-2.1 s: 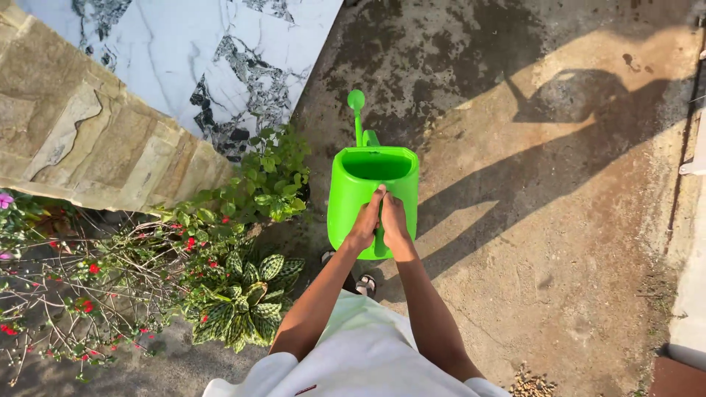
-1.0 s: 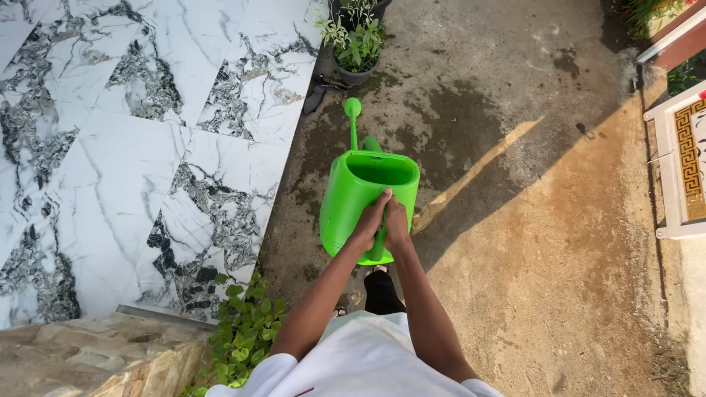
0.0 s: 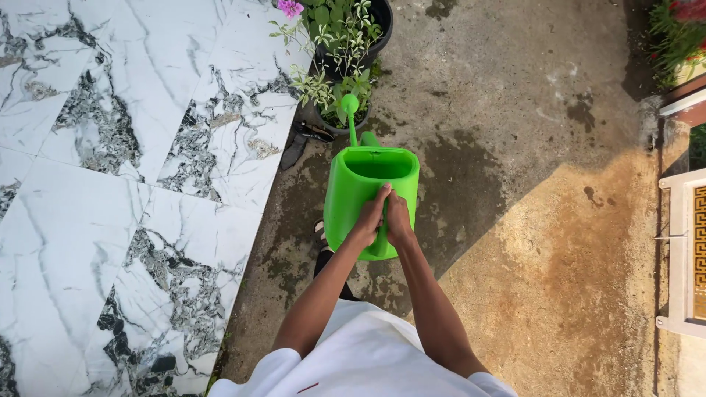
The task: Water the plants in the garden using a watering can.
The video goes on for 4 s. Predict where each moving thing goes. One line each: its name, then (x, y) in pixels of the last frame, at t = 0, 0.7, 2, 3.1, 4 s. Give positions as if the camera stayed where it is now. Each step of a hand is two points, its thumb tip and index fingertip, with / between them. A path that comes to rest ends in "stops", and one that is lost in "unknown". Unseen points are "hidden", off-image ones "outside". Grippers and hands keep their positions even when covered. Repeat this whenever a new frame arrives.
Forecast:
green plastic watering can: (371, 196) (338, 117) (359, 106) (443, 18) outside
left hand: (387, 186)/(386, 207) (350, 99)/(356, 119) (371, 84)/(376, 105) (458, 2)/(454, 30) outside
right hand: (391, 188)/(379, 199) (356, 109)/(346, 119) (375, 91)/(365, 105) (459, 10)/(449, 23) outside

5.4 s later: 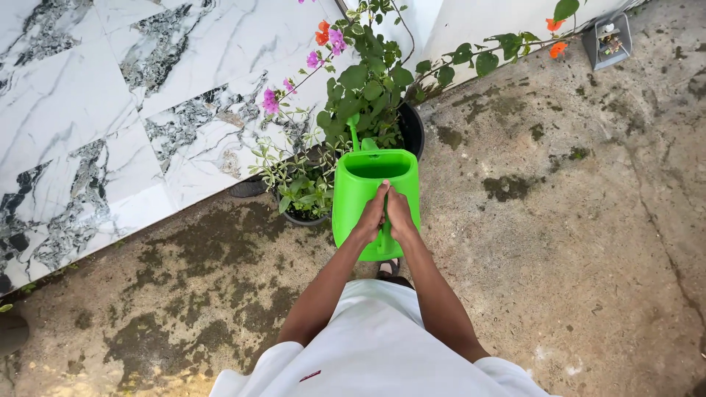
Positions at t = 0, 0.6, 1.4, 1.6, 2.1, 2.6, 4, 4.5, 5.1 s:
green plastic watering can: (375, 198) (383, 229) (402, 207) (419, 205) (437, 194) (401, 190) (376, 188) (483, 213) (623, 307)
left hand: (386, 182)/(389, 200) (400, 217)/(396, 238) (417, 190)/(421, 207) (433, 190)/(437, 209) (452, 183)/(454, 200) (416, 174)/(418, 192) (395, 175)/(390, 192) (504, 212)/(487, 229) (641, 315)/(610, 321)
right hand: (391, 184)/(379, 195) (405, 222)/(392, 226) (421, 193)/(408, 204) (437, 194)/(424, 205) (454, 187)/(440, 196) (421, 178)/(408, 191) (399, 181)/(385, 189) (501, 216)/(483, 221) (625, 316)/(605, 309)

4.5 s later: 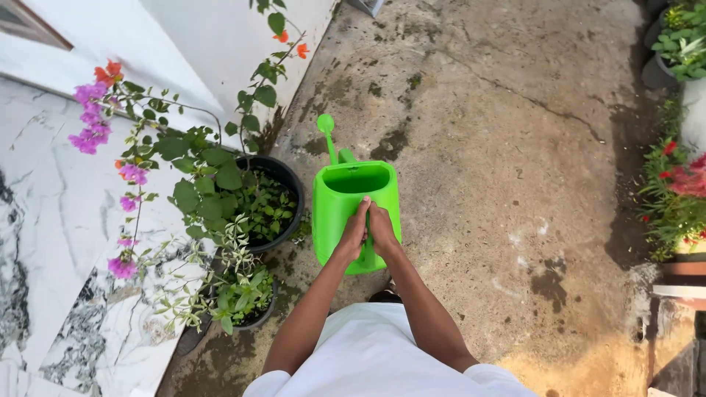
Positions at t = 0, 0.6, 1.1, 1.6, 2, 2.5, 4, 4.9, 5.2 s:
green plastic watering can: (356, 211) (502, 187) (581, 197) (645, 136) (684, 119) outside outside outside outside
left hand: (367, 198)/(370, 219) (514, 184)/(504, 203) (603, 194)/(581, 207) (675, 137)/(646, 151) outside/(685, 136) outside outside outside outside
right hand: (371, 201)/(363, 215) (509, 191)/(495, 197) (593, 203)/(576, 202) (663, 150)/(643, 144) (700, 136)/(682, 127) outside outside outside outside

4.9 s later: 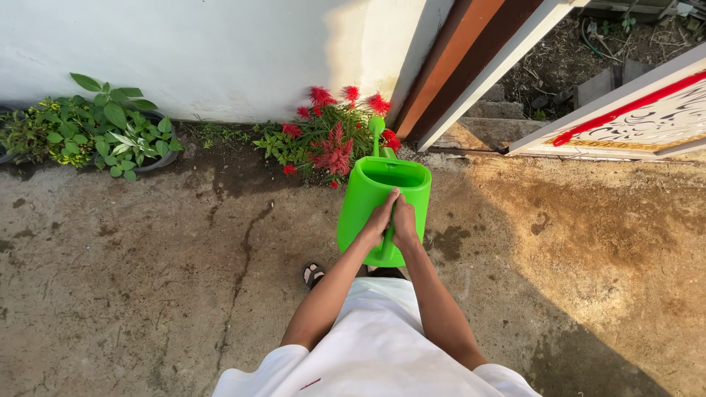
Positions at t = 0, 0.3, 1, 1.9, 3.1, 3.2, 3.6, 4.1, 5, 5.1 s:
green plastic watering can: (384, 205) (382, 199) (395, 191) (252, 217) (68, 205) (59, 186) (42, 139) (60, 135) outside outside
left hand: (396, 189)/(398, 205) (391, 180)/(396, 195) (400, 172)/(405, 187) (260, 200)/(278, 212) (53, 186)/(87, 197) (44, 166)/(77, 179) (29, 118)/(64, 133) (50, 115)/(77, 133) outside outside
right hand: (400, 193)/(386, 197) (395, 183)/(384, 192) (403, 174)/(391, 184) (261, 196)/(259, 212) (75, 189)/(75, 204) (65, 171)/(65, 185) (50, 127)/(48, 141) (75, 122)/(69, 137) outside outside

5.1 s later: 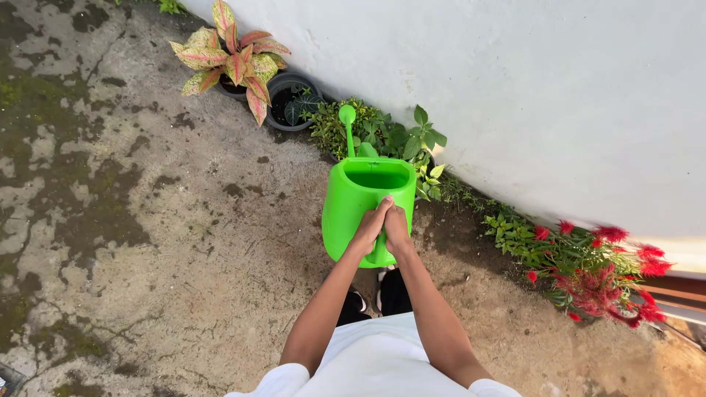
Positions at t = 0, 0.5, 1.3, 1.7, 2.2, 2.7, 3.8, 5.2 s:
green plastic watering can: (368, 206) (391, 197) (359, 173) (252, 122) (196, 86) (194, 69) (82, 26) outside
left hand: (389, 198)/(392, 211) (411, 184)/(413, 199) (369, 157)/(376, 173) (264, 108)/(281, 122) (197, 68)/(222, 86) (195, 47)/(218, 72) outside/(94, 30) outside
right hand: (389, 201)/(377, 209) (408, 186)/(396, 193) (374, 164)/(361, 168) (277, 118)/(268, 126) (217, 83)/(207, 91) (210, 61)/(202, 73) (105, 20)/(96, 32) outside

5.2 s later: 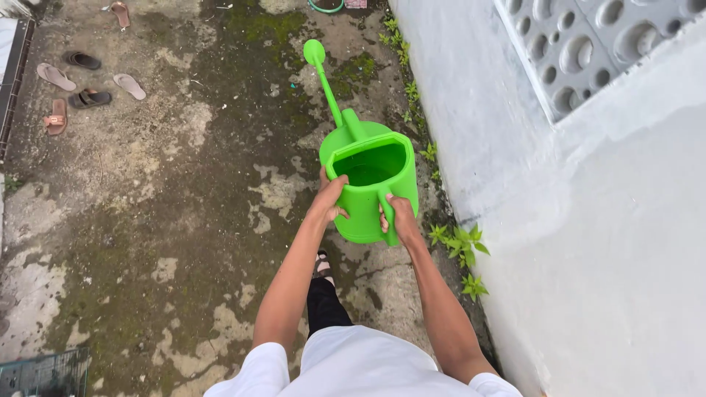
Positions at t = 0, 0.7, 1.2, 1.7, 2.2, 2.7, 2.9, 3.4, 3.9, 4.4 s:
green plastic watering can: (367, 180) (321, 39) outside outside outside outside outside outside outside outside
left hand: (347, 179)/(325, 163) (306, 41)/(287, 34) outside outside outside outside outside outside outside outside
right hand: (389, 193)/(382, 210) (350, 13)/(353, 7) outside outside outside outside outside outside outside outside

